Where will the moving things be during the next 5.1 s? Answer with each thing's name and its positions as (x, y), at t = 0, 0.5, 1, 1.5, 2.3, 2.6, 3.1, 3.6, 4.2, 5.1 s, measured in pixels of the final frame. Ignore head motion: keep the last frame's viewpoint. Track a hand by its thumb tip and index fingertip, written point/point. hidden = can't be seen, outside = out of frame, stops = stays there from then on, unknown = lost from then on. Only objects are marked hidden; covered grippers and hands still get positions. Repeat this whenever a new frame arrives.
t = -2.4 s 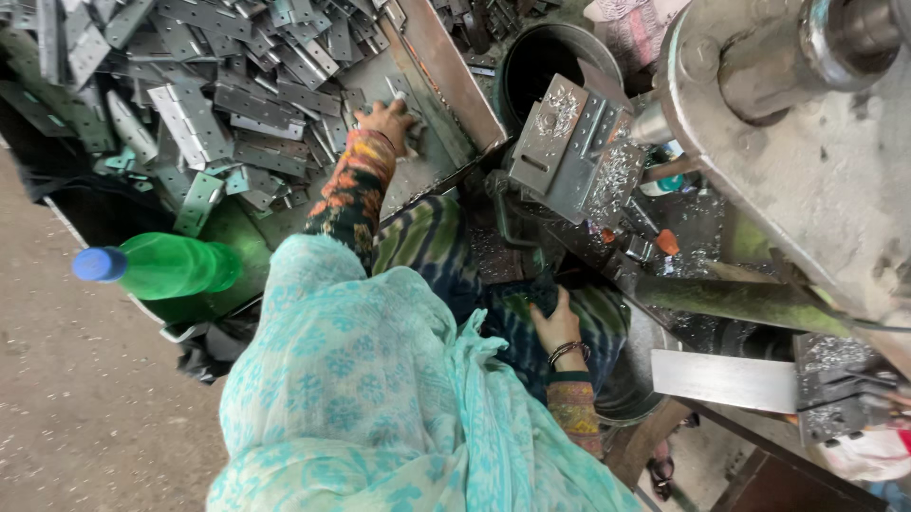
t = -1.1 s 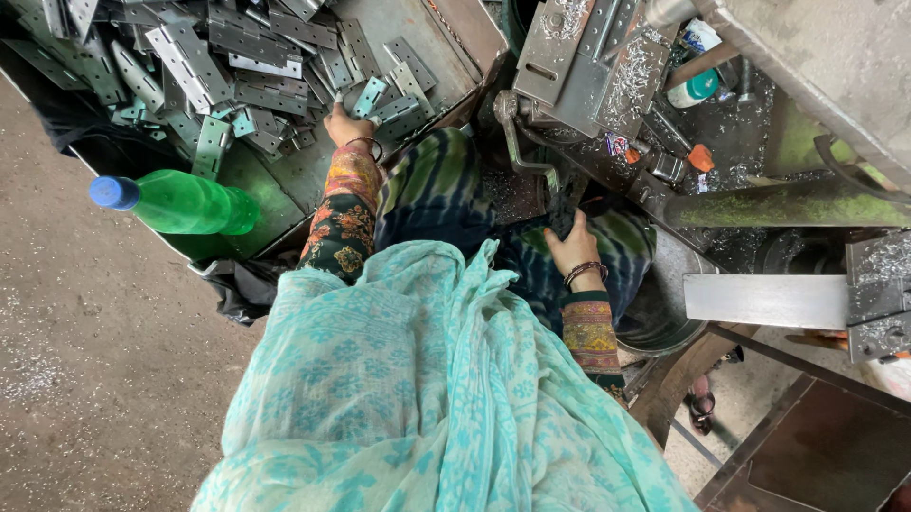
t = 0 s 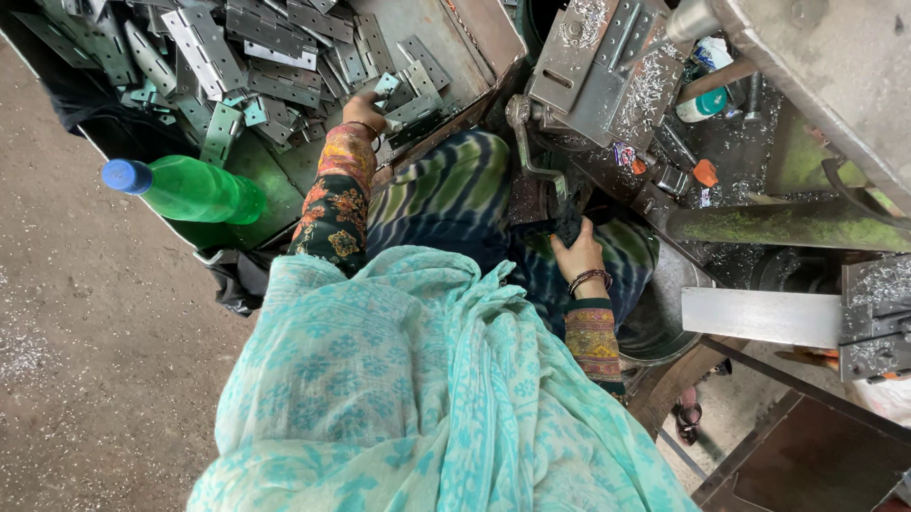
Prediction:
steel butt hinge: (413, 112) (413, 112) (406, 108) (407, 112) (605, 85) (607, 80) (604, 65) (616, 61) (624, 42) (625, 38)
bent metal lever with black grip: (568, 220) (569, 220) (567, 219) (568, 216) (574, 214) (577, 212) (558, 223) (568, 223) (564, 226) (555, 237)
left hand: (382, 117)/(386, 95) (380, 104)/(380, 85) (387, 114)/(371, 79) (391, 123)/(371, 90) (595, 144)/(620, 132) (583, 129)/(603, 102) (585, 112)/(578, 104) (576, 106)/(594, 87) (587, 93)/(595, 74) (600, 68)/(607, 53)
right hand: (552, 237)/(588, 215) (553, 237)/(585, 214) (550, 237)/(584, 215) (549, 235)/(583, 212) (550, 230)/(587, 207) (550, 233)/(588, 209) (536, 239)/(570, 222) (548, 236)/(582, 218) (543, 237)/(575, 219) (534, 246)/(575, 224)

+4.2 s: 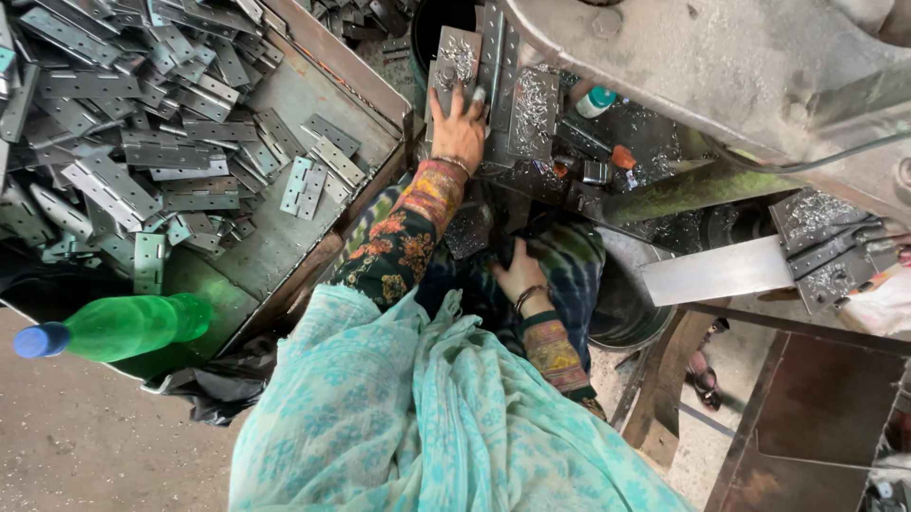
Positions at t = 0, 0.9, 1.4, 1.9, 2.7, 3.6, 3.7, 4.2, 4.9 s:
steel butt hinge: (495, 74) (496, 69) (488, 71) (488, 141) (519, 144) (486, 117) (486, 116) (489, 107) (491, 89)
bent metal lever with black grip: (504, 250) (499, 263) (496, 255) (504, 245) (486, 228) (496, 235) (493, 239) (499, 248) (500, 249)
left hand: (481, 127)/(483, 108) (485, 102)/(487, 86) (476, 111)/(480, 90) (469, 182)/(475, 161) (486, 152)/(489, 139) (484, 150)/(476, 140) (481, 151)/(476, 139) (488, 143)/(481, 120) (477, 129)/(474, 117)
right hand: (492, 263)/(517, 238) (487, 274)/(518, 242) (483, 269)/(509, 241) (494, 261)/(522, 228) (533, 163)/(543, 155) (489, 254)/(506, 219) (487, 263)/(506, 226) (491, 269)/(512, 231) (490, 267)/(513, 234)

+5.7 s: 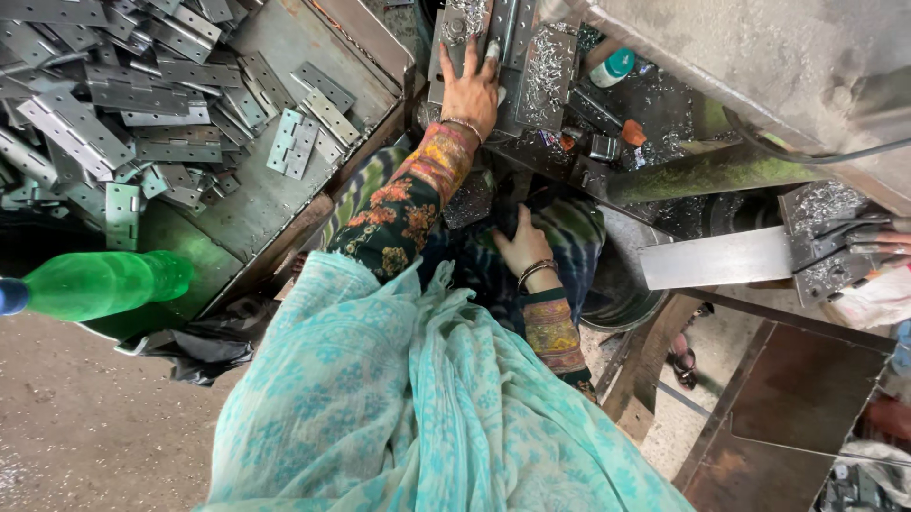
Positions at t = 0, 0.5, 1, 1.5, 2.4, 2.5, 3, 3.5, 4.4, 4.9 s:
steel hinge with teal leaf: (292, 144) (292, 144) (291, 143) (301, 148) (498, 91) (499, 84) (508, 51) (497, 47) (504, 25) (508, 13)
left hand: (490, 98)/(493, 78) (493, 87)/(496, 64) (324, 156)/(306, 132) (308, 158)/(279, 138) (501, 141)/(494, 119) (502, 132)/(492, 111) (506, 116)/(502, 99) (484, 107)/(482, 93) (485, 75)/(493, 49) (495, 56)/(495, 39)

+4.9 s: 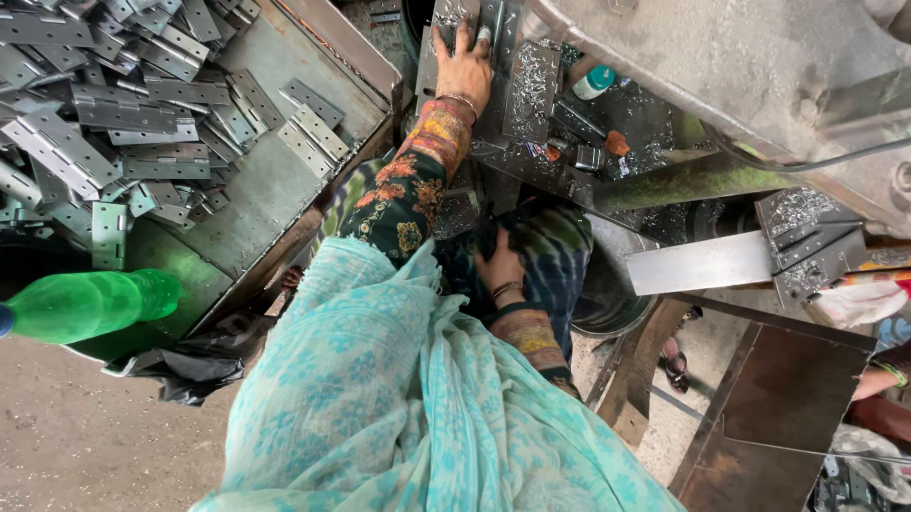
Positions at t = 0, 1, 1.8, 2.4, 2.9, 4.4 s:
steel hinge with teal leaf: (497, 31) (484, 129) (519, 116) (483, 99) (487, 87) (490, 39)
bent metal lever with black grip: (487, 240) (494, 234) (490, 224) (489, 208) (485, 238) (488, 235)
left hand: (484, 71)/(483, 55) (467, 165)/(469, 147) (483, 115)/(481, 78) (475, 138)/(468, 127) (476, 130)/(476, 107) (477, 78)/(474, 64)
right hand: (473, 251)/(503, 223) (484, 250)/(512, 220) (532, 138)/(546, 131) (480, 216)/(498, 182) (473, 252)/(499, 221) (479, 254)/(505, 224)

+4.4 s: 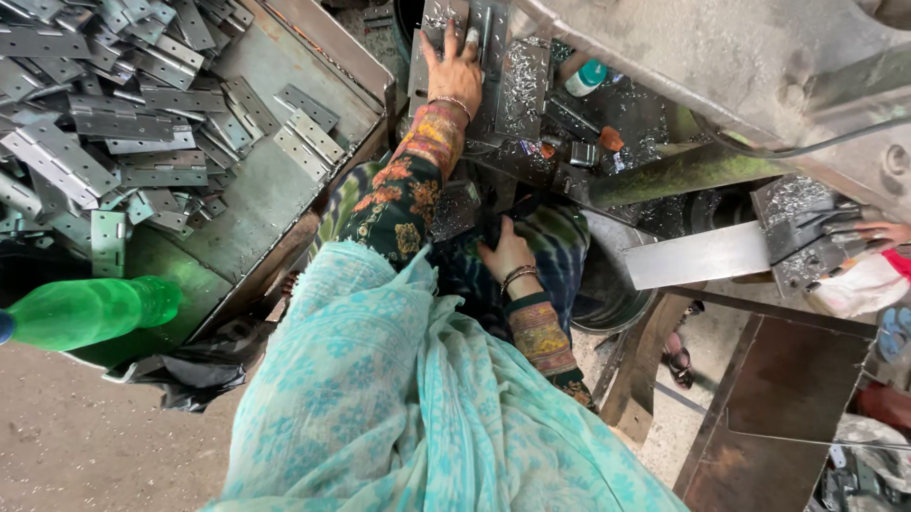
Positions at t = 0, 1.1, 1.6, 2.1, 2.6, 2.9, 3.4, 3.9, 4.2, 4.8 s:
steel butt hinge: hidden (298, 149) (276, 147) (278, 152) (275, 132) (429, 87) (481, 101) (475, 82) (481, 75) (473, 80)
left hand: (476, 77)/(472, 64) (326, 167)/(296, 147) (295, 179)/(275, 147) (284, 181)/(283, 157) (283, 139)/(253, 118) (434, 122)/(428, 94) (469, 153)/(479, 127) (461, 121)/(454, 107) (461, 122)/(458, 100) (443, 114)/(456, 92)
right hand: (481, 249)/(506, 219) (474, 249)/(499, 221) (470, 252)/(496, 222) (468, 252)/(494, 223) (462, 249)/(489, 221) (464, 248)/(492, 217) (467, 246)/(493, 218) (465, 245)/(490, 221) (462, 247)/(486, 222) (463, 253)/(488, 229)

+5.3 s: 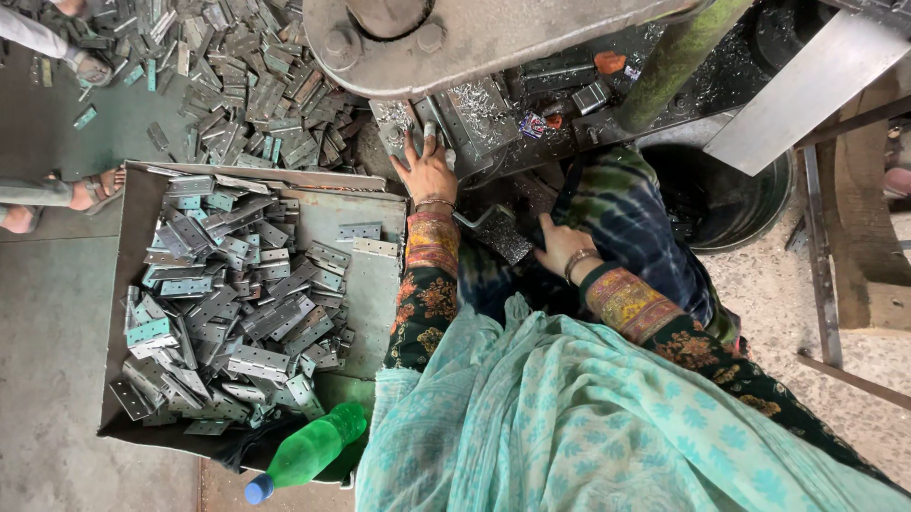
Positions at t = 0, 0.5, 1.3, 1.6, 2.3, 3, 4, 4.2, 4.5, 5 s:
steel butt hinge: (437, 121) (433, 124) (435, 116) (432, 111) (457, 162) (474, 160) (443, 146) (439, 142) (445, 140) (437, 128)
left hand: (441, 165)/(439, 141) (437, 156)/(431, 133) (430, 139)/(427, 117) (428, 136)/(426, 113) (462, 198)/(455, 180) (452, 173)/(444, 160) (456, 171)/(443, 172) (452, 167)/(441, 168) (457, 171)/(450, 164) (448, 171)/(443, 156)
right hand: (538, 253)/(545, 216) (532, 252)/(540, 215) (535, 256)/(545, 221) (542, 256)/(549, 221) (533, 251)/(541, 209) (499, 165)/(504, 151) (530, 264)/(527, 217) (532, 263)/(533, 223) (538, 266)/(543, 224) (538, 262)/(547, 226)

